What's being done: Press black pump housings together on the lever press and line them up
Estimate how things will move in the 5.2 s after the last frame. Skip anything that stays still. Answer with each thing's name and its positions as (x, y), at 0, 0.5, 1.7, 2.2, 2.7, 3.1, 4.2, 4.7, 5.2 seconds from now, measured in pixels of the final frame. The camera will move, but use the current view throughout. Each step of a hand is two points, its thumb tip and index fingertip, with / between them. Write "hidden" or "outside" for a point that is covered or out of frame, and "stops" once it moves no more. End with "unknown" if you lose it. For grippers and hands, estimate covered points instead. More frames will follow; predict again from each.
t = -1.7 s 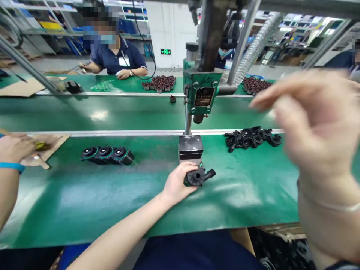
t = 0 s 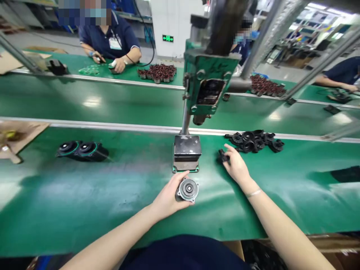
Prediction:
black pump body with green seal: (188, 190) (189, 189) (185, 192) (185, 193) (183, 193) (180, 192) (189, 140) (186, 142) (186, 144)
black pump cover with spout: (224, 157) (220, 182) (208, 194) (208, 194) (198, 194) (188, 185) (195, 133) (192, 136) (192, 137)
press lever with red knob: (269, 34) (269, 34) (269, 34) (269, 34) (269, 34) (269, 34) hidden outside outside
left hand: (191, 203)/(188, 172) (192, 203)/(187, 175) (190, 201)/(187, 178) (190, 201)/(186, 178) (186, 201)/(186, 178) (185, 197)/(187, 180) (196, 147)/(191, 128) (195, 147)/(191, 129) (192, 151)/(188, 131)
right hand: (225, 159)/(224, 156) (216, 187)/(219, 177) (189, 193)/(190, 183) (189, 193)/(190, 183) (187, 193)/(190, 184) (192, 198)/(196, 170) unknown

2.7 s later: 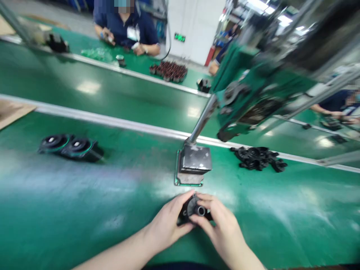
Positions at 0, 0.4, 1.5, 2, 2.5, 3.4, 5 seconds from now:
black pump body with green seal: (187, 212) (192, 219) (201, 152) (197, 154) (197, 156) (194, 199) (359, 208)
black pump cover with spout: (198, 209) (191, 201) (203, 142) (200, 146) (200, 147) (199, 189) outside
left hand: (190, 223)/(195, 196) (191, 219)/(198, 201) (213, 164)/(209, 141) (212, 165)/(208, 143) (210, 170)/(207, 145) (205, 220)/(211, 195) (204, 171)/(210, 150)
right hand: (197, 218)/(200, 206) (206, 229)/(210, 192) unknown

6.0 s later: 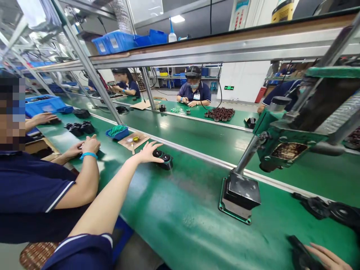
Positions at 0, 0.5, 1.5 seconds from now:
black pump body with green seal: (179, 168) (192, 178) (239, 235)
black pump body with green seal: (169, 163) (181, 172) (187, 173)

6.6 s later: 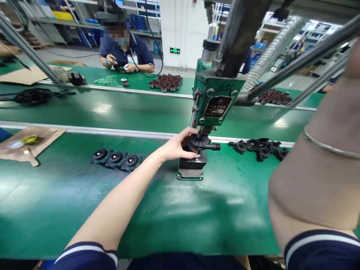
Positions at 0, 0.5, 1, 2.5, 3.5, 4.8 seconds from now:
black pump body with green seal: (192, 149) (193, 150) (193, 187) outside hidden hidden
black pump cover with spout: (199, 142) (198, 145) (202, 184) outside hidden hidden
black pump body with green seal: (132, 163) (132, 163) (132, 163) (176, 198) (186, 196) (178, 198)
black pump cover with spout: hidden hidden hidden hidden (242, 194) (189, 195)
left hand: (198, 159)/(198, 138) (199, 161)/(197, 140) (201, 202)/(200, 177) (180, 204)/(189, 188) (189, 210)/(184, 178) (189, 211)/(186, 185)

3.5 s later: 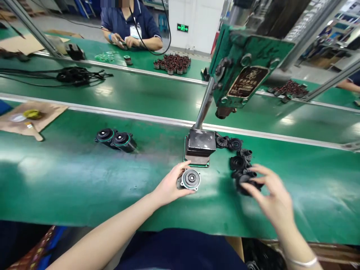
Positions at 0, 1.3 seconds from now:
black pump body with green seal: (191, 179) (183, 180)
black pump cover with spout: (247, 182) (194, 178)
right hand: (244, 183)/(253, 180) (195, 185)/(195, 175)

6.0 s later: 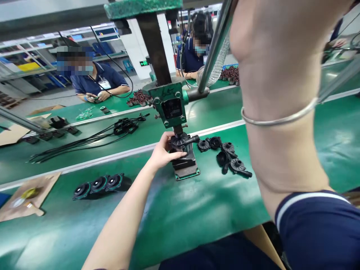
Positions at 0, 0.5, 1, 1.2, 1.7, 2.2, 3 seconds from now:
black pump body with green seal: (178, 148) (178, 150) (179, 169) (213, 201) (279, 147) hidden hidden
black pump cover with spout: (182, 140) (182, 143) (185, 160) (218, 193) (286, 142) hidden hidden
left hand: (186, 156)/(176, 139) (185, 157)/(177, 140) (192, 174)/(179, 155) (223, 208)/(214, 188) (193, 165)/(190, 140) (191, 166)/(190, 146) (125, 187)/(123, 171)

